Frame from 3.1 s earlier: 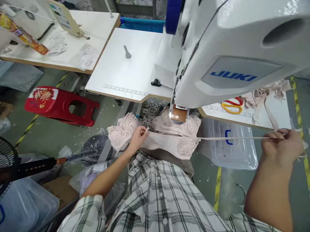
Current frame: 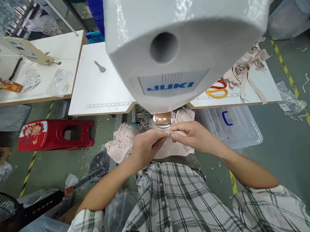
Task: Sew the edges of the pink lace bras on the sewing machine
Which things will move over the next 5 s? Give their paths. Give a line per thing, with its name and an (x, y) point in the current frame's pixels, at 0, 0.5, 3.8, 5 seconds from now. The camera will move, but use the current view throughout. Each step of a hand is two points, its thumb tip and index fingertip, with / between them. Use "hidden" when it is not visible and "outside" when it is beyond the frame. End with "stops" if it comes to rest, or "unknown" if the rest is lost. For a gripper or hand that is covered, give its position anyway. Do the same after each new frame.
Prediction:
pink lace bra: (170, 149) (172, 148) (177, 129) (154, 144)
left hand: (165, 137)/(167, 137) (167, 134)/(165, 136) (159, 125)/(162, 120) (143, 131)/(144, 137)
right hand: (172, 135)/(169, 140) (170, 136)/(166, 136) (173, 113)/(167, 105) (145, 135)/(147, 136)

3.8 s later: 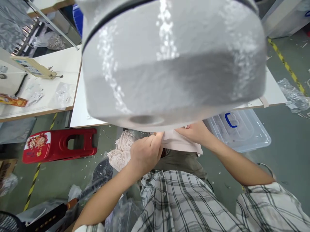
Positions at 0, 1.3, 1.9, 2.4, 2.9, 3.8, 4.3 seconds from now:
pink lace bra: (178, 142) (156, 156) (162, 161) (161, 167) (159, 174) (163, 164) (160, 163)
red and yellow scissors: (216, 101) (216, 101) (216, 101) (198, 133) (180, 166) (183, 157) (172, 157)
left hand: (160, 138)/(163, 133) (144, 143)/(146, 148) (152, 144)/(152, 151) unknown
right hand: (173, 124)/(167, 117) (146, 146)/(148, 147) (156, 147)/(154, 148) unknown

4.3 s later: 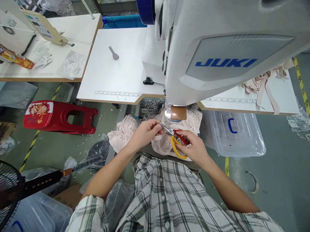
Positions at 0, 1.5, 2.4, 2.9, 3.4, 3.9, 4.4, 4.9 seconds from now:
pink lace bra: (166, 143) (191, 132) (191, 122) (186, 123) (180, 125) (184, 125) (182, 135) (191, 144)
red and yellow scissors: (177, 140) (227, 97) stops
left hand: (163, 125)/(162, 132) (181, 120)/(177, 123) (175, 113)/(175, 113) (168, 114)/(169, 114) (167, 114)/(171, 113) (168, 113)/(171, 113) (175, 124)/(174, 120) (179, 138)/(175, 143)
right hand: (176, 142)/(174, 133) (190, 106)/(192, 107) (183, 95)/(185, 95) (180, 99)/(180, 100) unknown

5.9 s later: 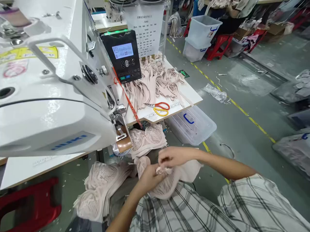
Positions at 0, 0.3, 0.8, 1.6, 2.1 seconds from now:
pink lace bra: (167, 179) (162, 184) (147, 180) (132, 201) (133, 188)
pink bra strap: (186, 99) (187, 94) (180, 96) (151, 148) (141, 152)
left hand: (166, 174)/(160, 173) (161, 173)/(155, 180) (137, 162)/(133, 175) (137, 174)/(132, 184) (132, 167)/(127, 180)
right hand: (163, 144)/(161, 139) (182, 97)/(184, 95) (169, 95)/(171, 96) (137, 164)/(138, 162) (137, 150)/(139, 152)

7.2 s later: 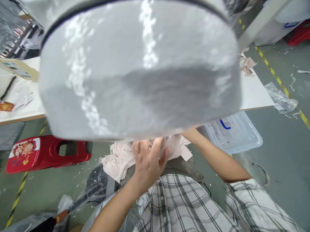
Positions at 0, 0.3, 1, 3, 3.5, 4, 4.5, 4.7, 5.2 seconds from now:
pink lace bra: (172, 147) (167, 146) (163, 146) hidden (192, 161) (176, 164) (158, 169) (157, 161) (149, 158)
left hand: (164, 146)/(161, 134) (147, 140)/(143, 129) (145, 138)/(144, 136) unknown

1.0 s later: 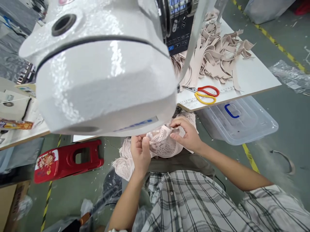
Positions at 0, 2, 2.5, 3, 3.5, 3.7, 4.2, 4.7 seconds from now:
pink lace bra: (164, 142) hidden (196, 154) (180, 159) (162, 164) (160, 157) (153, 155) (156, 156)

